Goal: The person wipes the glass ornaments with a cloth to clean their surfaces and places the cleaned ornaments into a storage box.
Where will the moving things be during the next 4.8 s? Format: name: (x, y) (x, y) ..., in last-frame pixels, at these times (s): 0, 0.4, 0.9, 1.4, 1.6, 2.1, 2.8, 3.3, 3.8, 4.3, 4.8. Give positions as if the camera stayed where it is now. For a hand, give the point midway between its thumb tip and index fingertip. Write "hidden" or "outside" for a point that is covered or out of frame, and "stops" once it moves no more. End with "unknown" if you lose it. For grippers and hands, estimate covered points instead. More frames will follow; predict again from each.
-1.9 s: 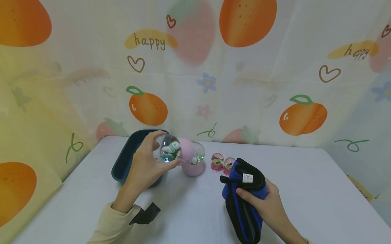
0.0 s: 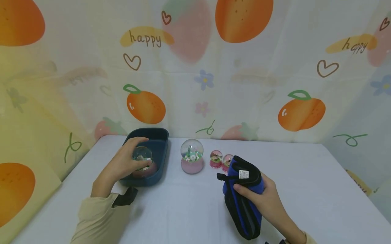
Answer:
large snow globe with pink base: (192, 156) (192, 156) (192, 156) (192, 154) (193, 155) (193, 155) (200, 177) (206, 186) (211, 189) stops
blue cloth with black trim: (243, 195) (243, 195) (242, 198) (238, 201) (237, 201) (237, 202) (241, 199) (244, 196) stops
left hand: (147, 151) (160, 152) (185, 152) (193, 148) (195, 147) (193, 149) (199, 171) (203, 179) (209, 181) (203, 185) (206, 188)
right hand: (234, 178) (232, 178) (229, 179) (225, 184) (224, 185) (222, 185) (227, 181) (231, 177) stops

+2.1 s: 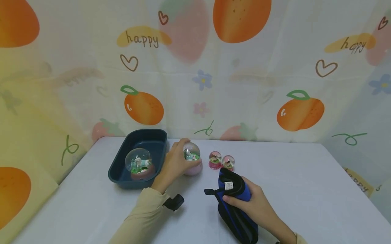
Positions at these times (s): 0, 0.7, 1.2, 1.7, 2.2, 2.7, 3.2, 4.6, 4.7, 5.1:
large snow globe with pink base: (191, 159) (197, 181) (203, 189) (207, 191) (205, 191) (205, 191) (210, 191) (214, 184) (214, 184) (219, 187)
blue cloth with black trim: (236, 204) (240, 201) (243, 198) (244, 197) (244, 197) (244, 198) (245, 195) (241, 192) (243, 192) (250, 190)
left hand: (192, 150) (198, 173) (202, 181) (208, 183) (202, 186) (206, 190) (207, 193) (209, 183) (209, 183) (211, 186)
right hand: (222, 187) (226, 182) (230, 179) (232, 178) (232, 178) (231, 178) (233, 176) (234, 180) (236, 181) (243, 175)

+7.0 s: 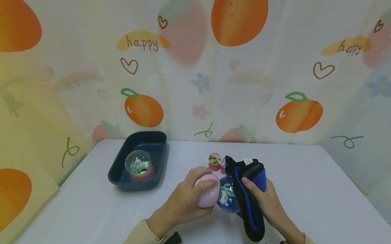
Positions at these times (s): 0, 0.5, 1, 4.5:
large snow globe with pink base: (219, 192) (214, 189) (216, 194) (220, 184)
blue cloth with black trim: (247, 194) (238, 194) (241, 197) (244, 195)
left hand: (211, 193) (209, 190) (212, 194) (206, 183)
right hand: (239, 178) (229, 184) (232, 185) (238, 176)

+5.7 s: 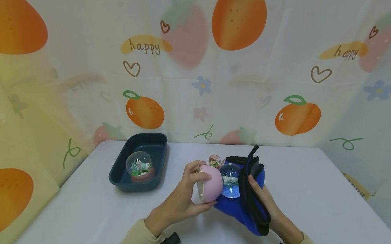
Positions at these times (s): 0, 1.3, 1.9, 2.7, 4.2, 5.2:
large snow globe with pink base: (220, 182) (220, 186) (214, 188) (213, 195) (211, 187) (211, 183)
blue cloth with black trim: (246, 194) (247, 196) (241, 194) (242, 196) (239, 199) (241, 190)
right hand: (242, 174) (242, 179) (232, 183) (231, 184) (231, 181) (233, 178)

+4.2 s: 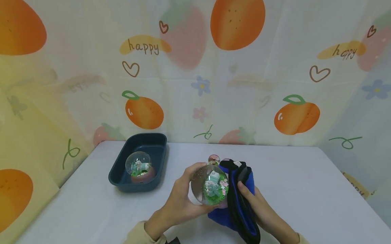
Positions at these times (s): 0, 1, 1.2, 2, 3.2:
large snow globe with pink base: (211, 186) (211, 182) (213, 185) (215, 188) (217, 198)
blue cloth with black trim: (238, 199) (240, 189) (239, 190) (240, 190) (249, 193)
left hand: (208, 182) (210, 184) (213, 188) (214, 191) (217, 201)

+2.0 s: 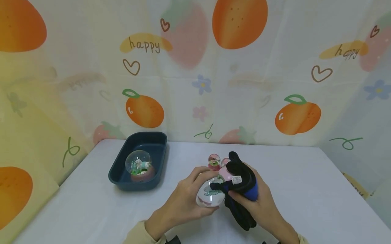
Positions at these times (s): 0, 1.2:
large snow globe with pink base: (215, 188) (217, 197)
blue cloth with black trim: (241, 190) (250, 193)
left hand: (215, 191) (217, 201)
right hand: (230, 176) (238, 179)

